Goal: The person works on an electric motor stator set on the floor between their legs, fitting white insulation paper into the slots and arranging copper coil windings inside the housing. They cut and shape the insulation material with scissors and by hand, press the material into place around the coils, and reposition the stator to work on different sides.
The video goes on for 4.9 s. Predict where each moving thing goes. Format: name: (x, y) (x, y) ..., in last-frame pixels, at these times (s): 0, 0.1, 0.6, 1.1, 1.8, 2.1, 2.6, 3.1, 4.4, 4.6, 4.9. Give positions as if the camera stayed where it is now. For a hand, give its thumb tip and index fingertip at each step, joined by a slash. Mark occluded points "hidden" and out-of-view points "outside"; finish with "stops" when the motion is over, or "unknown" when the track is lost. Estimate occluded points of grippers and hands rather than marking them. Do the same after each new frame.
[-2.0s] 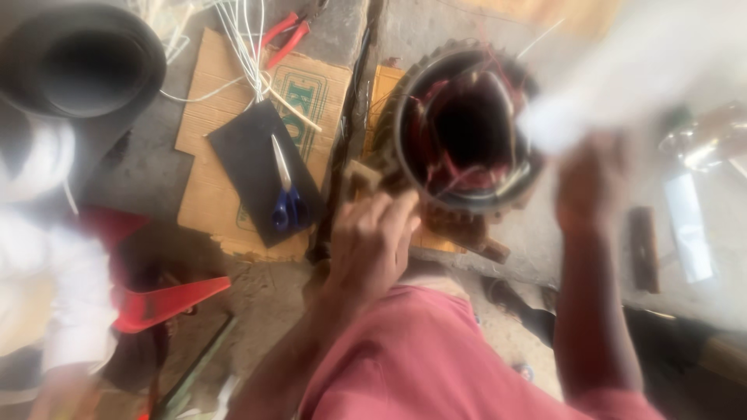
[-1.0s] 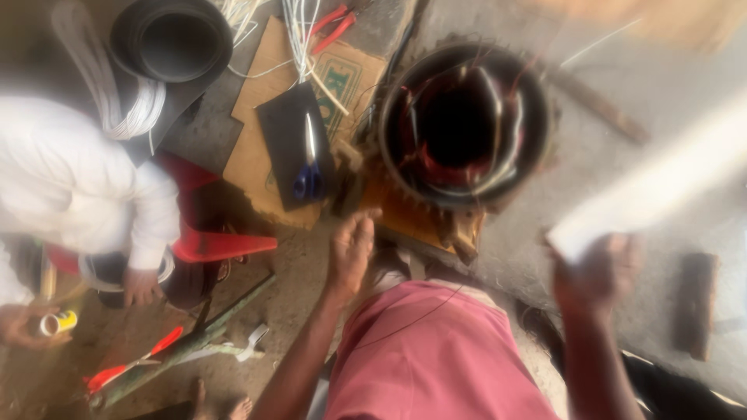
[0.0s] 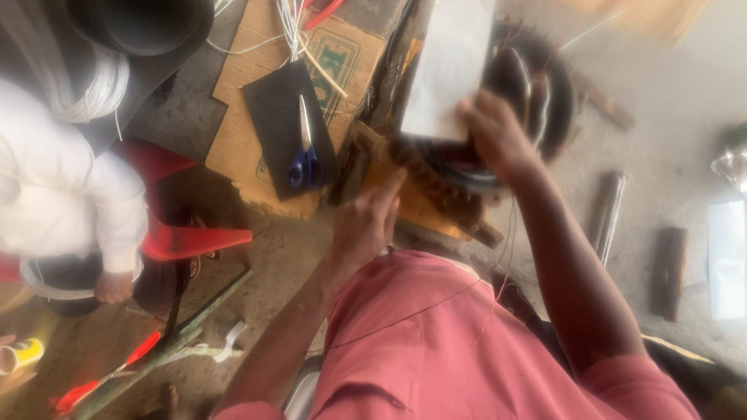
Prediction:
white insulation paper strip: (449, 58) (452, 55) (466, 36) (652, 141) (553, 205) stops
left hand: (398, 198)/(401, 171) (395, 203)/(398, 176) (398, 190)/(396, 170) (458, 196)/(445, 149) (474, 160)/(452, 167) (466, 161)/(458, 159) (472, 163)/(460, 169) (457, 167)/(442, 158) (469, 142)/(477, 154) (467, 153)/(483, 143) (465, 214)/(486, 201)
right hand: (466, 107)/(459, 121) (462, 107)/(456, 120) (472, 133)/(473, 140) (580, 230)/(573, 238) (480, 185)/(487, 170) (472, 170)/(491, 162) (480, 178)/(486, 160) (479, 156)/(491, 156) (479, 159)/(487, 159) (490, 164)/(500, 151) (528, 66)/(526, 63)

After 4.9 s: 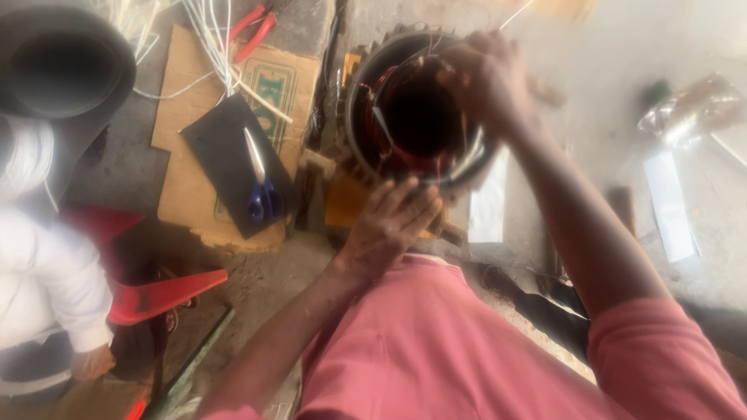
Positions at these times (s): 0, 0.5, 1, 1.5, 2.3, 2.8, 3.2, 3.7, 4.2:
white insulation paper strip: (490, 190) (490, 190) (490, 190) (480, 184) (381, 58) (338, 95) (350, 134) (299, 62) (366, 104)
left hand: (422, 216)/(438, 200) (369, 219)/(378, 214) (323, 232)/(333, 225) (362, 223)/(373, 216) (416, 194)/(420, 137) (324, 87)/(313, 48) (335, 108)/(318, 83) (384, 53)/(397, 38) (333, 130)/(337, 108)
right hand: (452, 70)/(449, 67) (528, 103)/(526, 100) (468, 224)/(510, 212) (498, 220)/(519, 215) (468, 269)/(474, 232) (472, 72)/(464, 74) (421, 92)/(426, 59) (551, 132)/(587, 153) (527, 131)/(541, 111)

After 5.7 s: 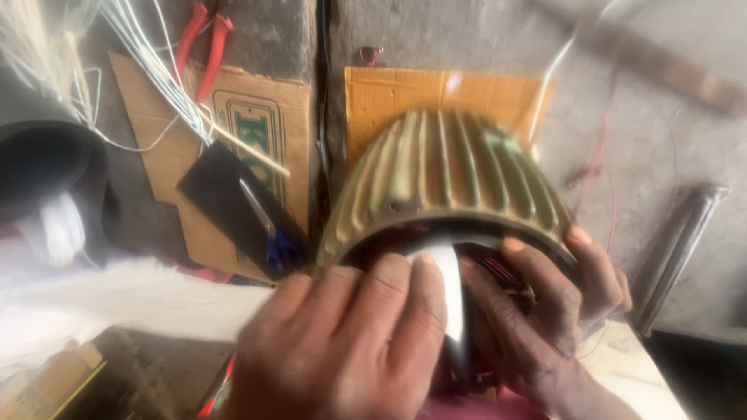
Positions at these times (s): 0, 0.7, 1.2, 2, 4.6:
white insulation paper strip: (193, 309) (159, 284) (181, 273) (189, 229) (284, 207)
left hand: (429, 304)/(418, 267) (421, 281)/(393, 300) (406, 267)/(389, 279) (422, 262)/(400, 263) (415, 176)/(409, 167)
right hand: (455, 290)/(467, 272) (433, 295)/(448, 276) (443, 294)/(454, 280) (439, 307)/(458, 274) (528, 220)/(546, 214)

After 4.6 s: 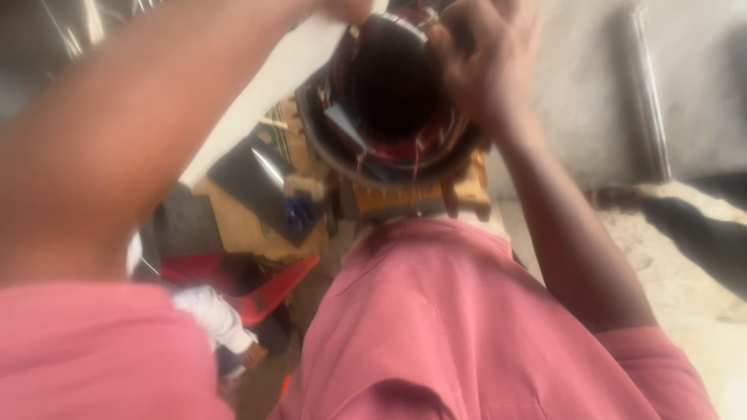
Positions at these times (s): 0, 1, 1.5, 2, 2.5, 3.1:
white insulation paper strip: (266, 84) outside (646, 71) (524, 103) outside (480, 125)
left hand: (349, 29)/(347, 32) outside (404, 70)/(404, 54) (422, 65)/(416, 53) (443, 30)/(428, 51) (433, 20)/(418, 48)
right hand: (443, 33)/(453, 22) (470, 16)/(478, 20) (612, 84)/(603, 71) (525, 84)/(517, 63) (572, 19)/(578, 6) outside

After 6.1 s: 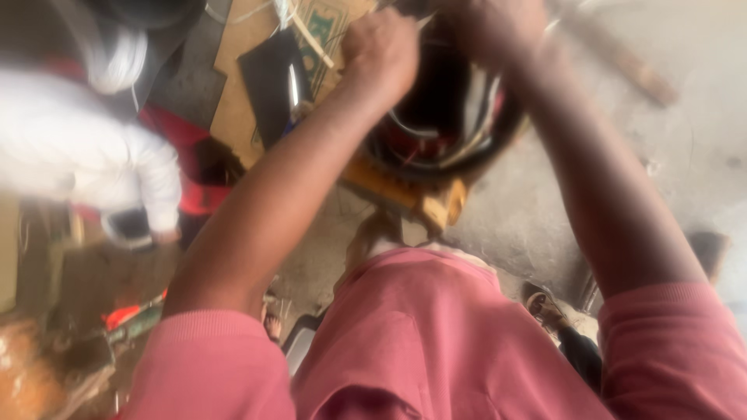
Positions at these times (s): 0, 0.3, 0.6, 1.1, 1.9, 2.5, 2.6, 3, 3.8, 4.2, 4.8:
white insulation paper strip: (403, 111) (409, 75) (413, 114) (444, 111) (540, 47) (455, 23) (459, 27) (442, 25) (392, 42) stops
blue-handled scissors: (294, 105) (294, 105) (294, 105) (294, 105) (294, 105) (294, 105) (294, 105) (294, 105) (294, 105) (294, 105) (320, 118)
left hand: (395, 42)/(386, 46) (395, 25)/(387, 32) (413, 18)/(406, 37) (511, 24)/(497, 33) (518, 23)/(505, 21) (451, 15)/(446, 31) (456, 11)/(450, 27) (446, 31)/(435, 74) (271, 151)/(260, 151) (316, 128)/(273, 111) (311, 148)/(299, 153)
right hand: (451, 7)/(444, 7) (444, 15)/(455, 11) (468, 13)/(462, 16) (547, 52)/(556, 43) (599, 64)/(592, 6) (504, 46)/(499, 29) (497, 58)/(491, 38) (488, 55)/(493, 42) (608, 218)/(583, 222) (497, 227)/(492, 232) (318, 144)/(322, 117)

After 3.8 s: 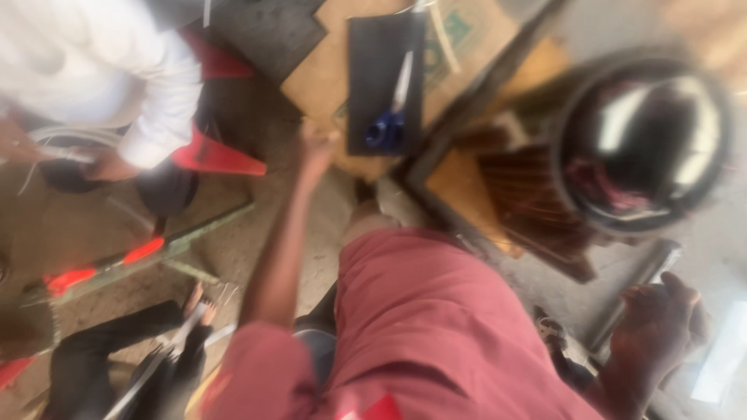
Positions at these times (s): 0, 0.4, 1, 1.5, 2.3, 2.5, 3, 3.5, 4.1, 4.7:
blue-handled scissors: (396, 108) (396, 108) (403, 114) (421, 135) (414, 134) (417, 137) (423, 144) (430, 151) (411, 148) (412, 149)
black rectangular sheet: (384, 84) (384, 84) (385, 80) (401, 79) (387, 96) (435, 100) (447, 72) (306, 62) (287, 74) (293, 76)
left hand: (338, 130)/(318, 125) (390, 121)/(345, 86) (378, 141)/(352, 140) (384, 129)/(349, 114) (369, 142)/(354, 124) (406, 145)/(386, 107) (437, 142)/(425, 112) (272, 93)/(266, 100) (237, 97)/(238, 93) (233, 97)/(210, 113)
right hand: (690, 290)/(661, 287) (622, 280)/(609, 281) (390, 139)/(402, 114) (391, 146)/(425, 142) (380, 139)/(424, 116) (372, 145)/(412, 122) (390, 139)/(434, 122) (421, 149)/(424, 145) (407, 187)/(404, 154) (404, 186)/(402, 154)

